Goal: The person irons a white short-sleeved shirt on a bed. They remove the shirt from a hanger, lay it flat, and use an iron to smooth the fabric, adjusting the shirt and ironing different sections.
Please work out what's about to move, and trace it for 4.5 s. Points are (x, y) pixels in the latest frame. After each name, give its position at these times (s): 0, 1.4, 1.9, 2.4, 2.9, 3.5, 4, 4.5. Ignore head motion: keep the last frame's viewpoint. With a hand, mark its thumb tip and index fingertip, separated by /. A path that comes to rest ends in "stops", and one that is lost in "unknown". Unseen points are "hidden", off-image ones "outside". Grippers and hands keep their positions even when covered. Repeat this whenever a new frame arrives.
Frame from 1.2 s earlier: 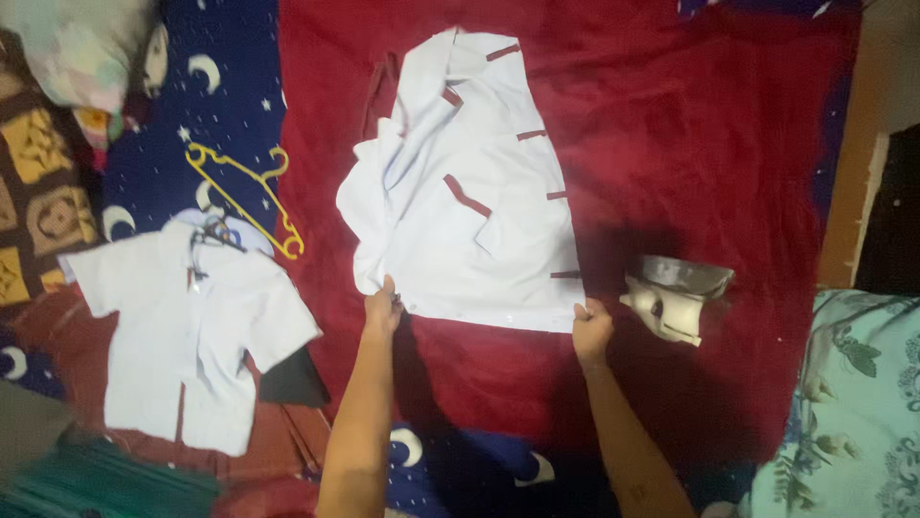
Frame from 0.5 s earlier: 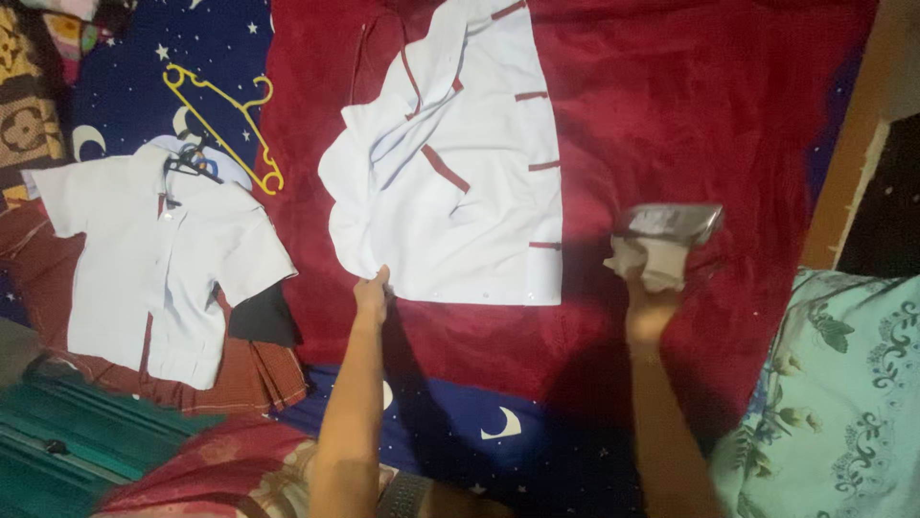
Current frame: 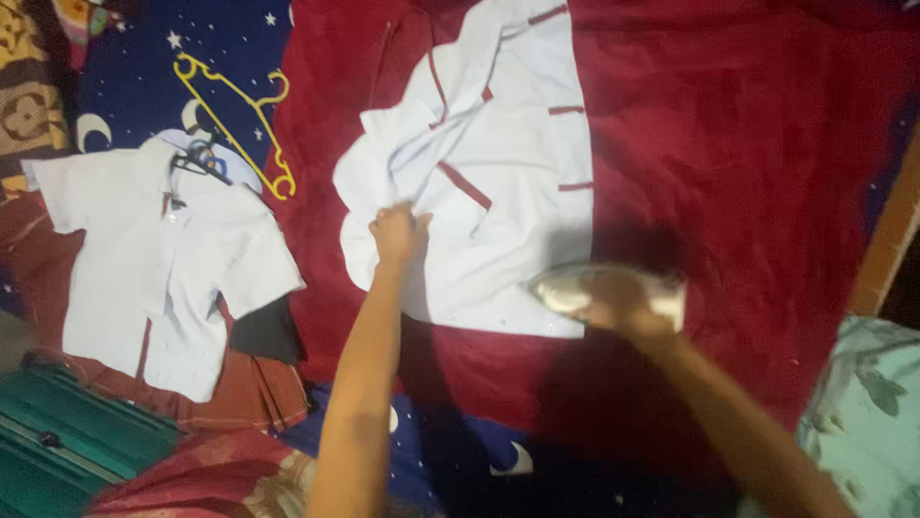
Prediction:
white shirt with red pocket trim and belt loops: (471, 193) (481, 184) (480, 180) (472, 188) (482, 185) (476, 175) stops
cream and silver clothes iron: (607, 296) (545, 277) (525, 268) (524, 277) (489, 274) (490, 278) (465, 269) (448, 262)
left hand: (428, 217)/(409, 202) (399, 173)/(357, 154) (366, 177)/(345, 178) (324, 243)/(330, 241) (352, 250)/(352, 260) (365, 209)/(382, 204) (321, 235)/(329, 244) (332, 237)/(312, 242)
right hand: (577, 311)/(587, 284) (510, 290)/(529, 268) (485, 275)/(504, 257) (487, 291)/(494, 266) (450, 291)/(463, 269) (454, 292)/(467, 274) (427, 285)/(446, 266) (411, 272)/(429, 260)

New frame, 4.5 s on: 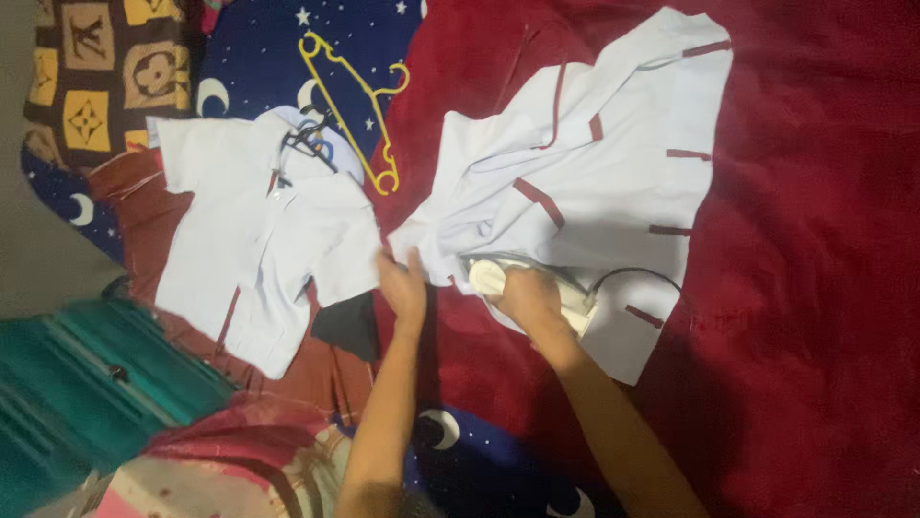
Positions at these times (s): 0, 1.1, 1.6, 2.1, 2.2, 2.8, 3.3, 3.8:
white shirt with red pocket trim and belt loops: (572, 204) (566, 205) (559, 200) (561, 198) (554, 198) (542, 200) (552, 214) (526, 255)
cream and silver clothes iron: (526, 291) (527, 293) (569, 312) (560, 300) (574, 307) (659, 357) (777, 435) (919, 393)
left hand: (412, 247)/(389, 247) (440, 259)/(431, 270) (413, 259)/(395, 256) (449, 213)/(439, 199) (447, 245)/(425, 228) (481, 299)/(470, 312) (476, 320)/(479, 318) (426, 403)/(430, 402)
right hand: (490, 298)/(509, 287) (493, 298)/(516, 287) (522, 311)/(544, 298) (518, 303)/(542, 295) (531, 309)/(553, 301) (627, 356)/(649, 349) (790, 409)/(790, 407) (900, 400)/(890, 387)

